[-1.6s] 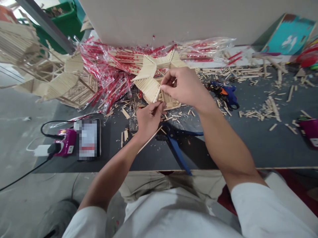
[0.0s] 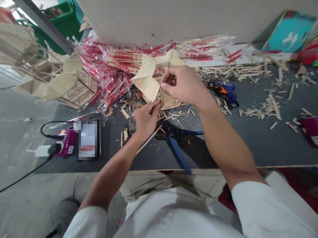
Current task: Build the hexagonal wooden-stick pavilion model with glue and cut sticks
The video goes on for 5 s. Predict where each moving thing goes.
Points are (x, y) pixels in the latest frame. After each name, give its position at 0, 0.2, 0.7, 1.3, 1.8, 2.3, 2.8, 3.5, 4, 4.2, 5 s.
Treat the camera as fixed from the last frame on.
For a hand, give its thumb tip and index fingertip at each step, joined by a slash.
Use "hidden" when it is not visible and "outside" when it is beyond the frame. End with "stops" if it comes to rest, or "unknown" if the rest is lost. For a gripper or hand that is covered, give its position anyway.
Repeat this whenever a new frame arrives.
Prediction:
short wooden stick: (156, 94) (156, 95) (156, 95) (156, 95) (156, 96) (157, 93) (161, 89) (175, 114) (179, 104) (172, 106) (170, 109)
left hand: (160, 104)/(162, 102) (160, 104)/(162, 102) (161, 105)/(163, 104) (162, 105)/(163, 104) (163, 106)/(162, 104) (161, 105)/(161, 102) (162, 102)/(162, 106) (166, 118)/(169, 116) (164, 101)/(159, 106) (166, 98)/(157, 107) (171, 106)/(170, 112)
right hand: (163, 86)/(162, 87) (162, 87)/(162, 87) (163, 87)/(163, 87) (160, 93)/(164, 88) (160, 93)/(163, 88) (164, 86)/(163, 87) (169, 82)/(167, 82) (174, 118)/(177, 114) (182, 107)/(184, 105) (177, 108)/(173, 108) (170, 115)/(166, 102)

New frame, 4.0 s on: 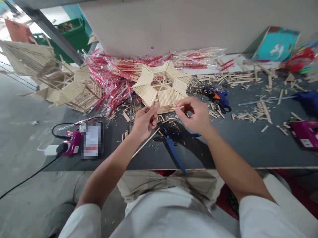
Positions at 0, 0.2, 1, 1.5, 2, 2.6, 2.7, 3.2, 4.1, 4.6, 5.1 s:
short wooden stick: (173, 108) (168, 110) (166, 113) stops
left hand: (160, 106)/(157, 111) (162, 103)/(155, 111) (166, 110)/(166, 115) (160, 116)/(156, 102) (160, 113)/(161, 109) (157, 105)/(161, 104) (156, 105)/(162, 104) (156, 107)/(162, 105) (156, 105)/(159, 103) (155, 110)/(159, 106) (152, 107)/(157, 103)
right hand: (176, 111)/(178, 109) (172, 113)/(168, 112) (166, 118)/(163, 107) stops

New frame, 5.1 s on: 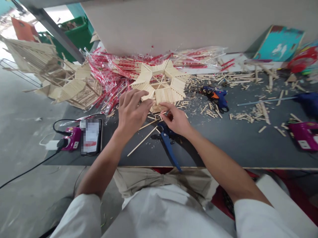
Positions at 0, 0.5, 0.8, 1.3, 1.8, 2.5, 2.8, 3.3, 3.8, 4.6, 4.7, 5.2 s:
short wooden stick: (163, 113) (163, 113) (162, 114) (161, 114) (161, 115) (163, 114) (163, 114) (162, 114) (155, 118) (155, 118) (156, 117) (158, 119)
left hand: (149, 105)/(153, 101) (154, 102)/(158, 100) (153, 103)/(159, 102) (154, 102)/(157, 102) (150, 93)/(152, 92) (148, 72)/(147, 71) (143, 95)/(146, 95) (134, 114)/(137, 117) (150, 121)/(153, 119) (148, 116)/(150, 115) (145, 115)/(148, 109) (153, 124)/(158, 116)
right hand: (163, 115)/(159, 104) (163, 116)/(159, 104) (162, 118)/(159, 103) (162, 117)/(159, 103) (162, 118)/(158, 103) (162, 117)/(159, 102) (162, 117)/(159, 103) (161, 115)/(166, 107) (158, 117)/(160, 114) (158, 118)/(157, 117) (159, 117)/(158, 116) (156, 121)/(157, 115)

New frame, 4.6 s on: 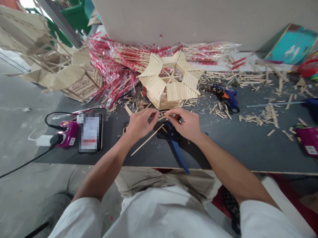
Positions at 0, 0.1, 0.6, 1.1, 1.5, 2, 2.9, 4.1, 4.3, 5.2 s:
short wooden stick: (164, 116) (166, 115) (167, 117) (166, 120) (165, 122) (164, 119) (155, 109) stops
blue hot glue gun with orange trigger: (227, 95) (227, 95) (227, 95) (227, 95) (227, 95) (239, 78) (262, 47) (177, 59) stops
left hand: (156, 113)/(157, 112) (153, 111)/(156, 105) (160, 122)/(167, 114) (166, 130)/(165, 112) (165, 128)/(165, 114) (165, 125)/(161, 111) (159, 116)/(152, 103) stops
right hand: (168, 116)/(166, 115) (169, 115)/(168, 114) (166, 120)/(166, 112) (163, 121)/(167, 122) (162, 123)/(165, 122) unknown

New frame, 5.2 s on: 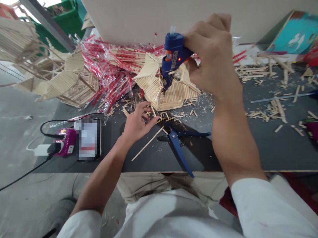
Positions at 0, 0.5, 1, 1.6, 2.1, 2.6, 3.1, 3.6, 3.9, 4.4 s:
short wooden stick: (154, 110) (153, 111) (153, 111) (153, 111) (154, 112) (154, 112) (153, 111) (154, 112) (153, 110) (158, 118)
blue hot glue gun with orange trigger: (174, 56) (174, 56) (177, 59) (175, 61) (177, 58) (179, 53) (180, 50) (185, 45) (195, 38) (226, 87)
left hand: (157, 118)/(150, 104) (157, 118)/(149, 104) (157, 118)/(150, 104) (158, 119)/(150, 105) (158, 119)/(151, 106) (158, 119)/(150, 105) (157, 119)/(150, 105) (157, 119)/(150, 105) (156, 119)/(149, 103) (163, 128)/(155, 111)
right hand: (186, 60)/(173, 52) (187, 56)/(173, 51) (188, 65)/(179, 59) (187, 67)/(177, 61) (187, 65)/(177, 54) (185, 64)/(178, 46) (183, 61)/(182, 43) (186, 57)/(185, 40) (195, 58)/(199, 33) (224, 94)/(235, 88)

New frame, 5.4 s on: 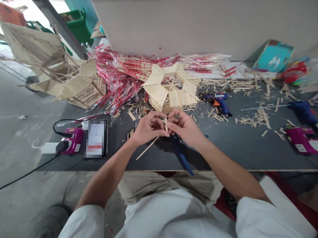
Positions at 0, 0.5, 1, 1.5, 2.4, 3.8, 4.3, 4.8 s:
short wooden stick: (166, 124) (167, 124) (161, 121) (164, 128) (177, 105) (169, 100) (165, 98) (165, 98)
left hand: (170, 137)/(165, 118) (170, 139)/(167, 118) (168, 128)/(166, 128) (168, 138)/(164, 140) (165, 122)/(165, 125) (164, 117)/(167, 111) (169, 111)/(167, 110) (170, 110)/(170, 107)
right hand: (165, 125)/(170, 118) (167, 130)/(170, 119) (167, 130)/(170, 127) (166, 139)/(162, 123) (176, 116)/(175, 101) (169, 111)/(167, 94) (177, 96)/(168, 94) (175, 97)/(167, 97)

